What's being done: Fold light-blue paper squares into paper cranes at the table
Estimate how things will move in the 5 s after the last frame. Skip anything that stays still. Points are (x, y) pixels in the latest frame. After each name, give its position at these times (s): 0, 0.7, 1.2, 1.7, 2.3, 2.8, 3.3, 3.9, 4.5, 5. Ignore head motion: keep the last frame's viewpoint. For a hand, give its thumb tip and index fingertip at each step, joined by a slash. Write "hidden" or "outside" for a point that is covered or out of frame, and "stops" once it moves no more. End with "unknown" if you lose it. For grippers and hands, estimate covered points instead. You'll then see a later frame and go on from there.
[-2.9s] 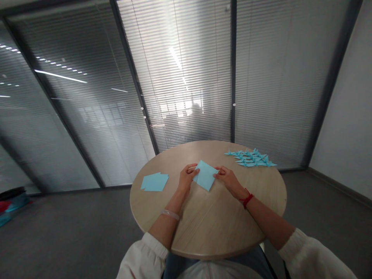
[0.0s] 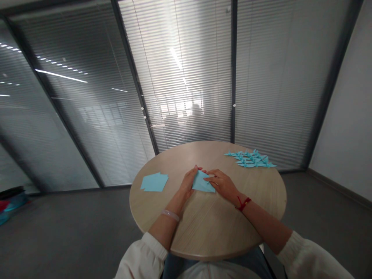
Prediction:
partly folded light-blue origami paper: (203, 183) (205, 186) (206, 187) (206, 187) (206, 189) (206, 189) (207, 189) (206, 188) (206, 189) (207, 192)
left hand: (198, 167)/(203, 169) (207, 174)/(207, 173) (206, 174)/(206, 176) (205, 173)/(206, 176) (203, 171)/(205, 176) (209, 177)/(204, 182) (209, 178)/(201, 183) (207, 176)/(195, 181) (207, 176)/(198, 181) (209, 179)/(202, 183)
right hand: (209, 181)/(204, 180) (208, 178)/(208, 179) (208, 182)/(210, 186) (208, 183)/(209, 187) (207, 184)/(209, 188) (208, 183)/(210, 188) stops

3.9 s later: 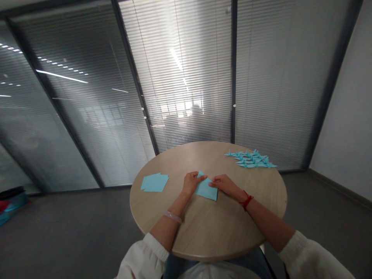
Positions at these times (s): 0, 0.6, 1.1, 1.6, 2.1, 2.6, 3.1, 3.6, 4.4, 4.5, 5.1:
partly folded light-blue origami paper: (206, 188) (206, 189) (208, 192) (206, 188) (205, 188) (204, 185) (213, 182) (211, 189) (203, 176) (203, 176) (206, 177)
left hand: (208, 176)/(196, 181) (208, 176)/(198, 182) (209, 179)/(203, 184) (206, 176)/(198, 181) (204, 173)/(199, 180) (201, 171)/(203, 175) (205, 173)/(204, 177) (208, 179)/(207, 178) (202, 172)/(202, 178) (202, 172)/(202, 178) (206, 174)/(205, 179)
right hand: (209, 185)/(211, 188) (210, 185)/(212, 189) (209, 183)/(214, 188) (209, 183)/(212, 188) (210, 182)/(211, 186) (212, 181)/(214, 185) (218, 172)/(218, 177) (214, 177)/(213, 181) (213, 179)/(207, 176) (212, 181)/(206, 178) (210, 180)/(211, 181)

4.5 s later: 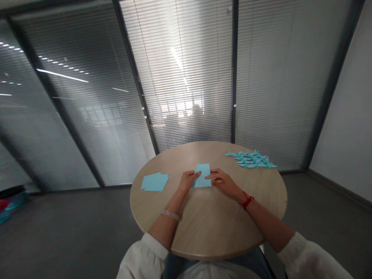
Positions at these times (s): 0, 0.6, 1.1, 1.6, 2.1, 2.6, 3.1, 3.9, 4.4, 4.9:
partly folded light-blue origami paper: (202, 176) (205, 177) (205, 176) (205, 174) (209, 177) (210, 177) (210, 177) (210, 177) (212, 179) (213, 173)
left hand: (202, 172)/(201, 177) (206, 174)/(205, 179) (206, 175)/(205, 179) (207, 179)/(207, 178) (209, 177)/(212, 180) (211, 187)/(209, 182) (214, 189)/(211, 183) (212, 186)/(211, 184) (214, 189)/(212, 188) (208, 178)/(206, 175)
right hand: (211, 181)/(206, 178) (210, 180)/(210, 181) (210, 184)/(207, 182) (211, 180)/(211, 184) (212, 179)/(215, 178) (211, 181)/(212, 170) (212, 179)/(213, 173) (212, 179)/(212, 173) (212, 181)/(212, 171) (215, 173)/(216, 169)

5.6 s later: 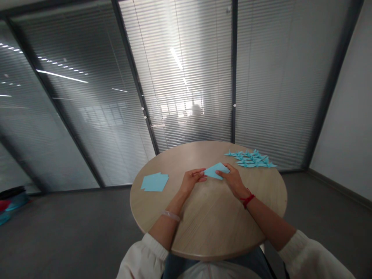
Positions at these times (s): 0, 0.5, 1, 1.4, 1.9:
partly folded light-blue origami paper: (216, 170) (215, 172) (215, 174) (213, 175) (212, 179)
left hand: (205, 173)/(206, 170) (209, 179)/(208, 176) (211, 180)/(209, 181) (213, 184)/(211, 187) (214, 186)/(213, 190)
right hand: (217, 171)/(219, 166) (216, 173)/(217, 167) (216, 173)/(217, 168) (214, 176)/(214, 169) (213, 180)/(211, 171)

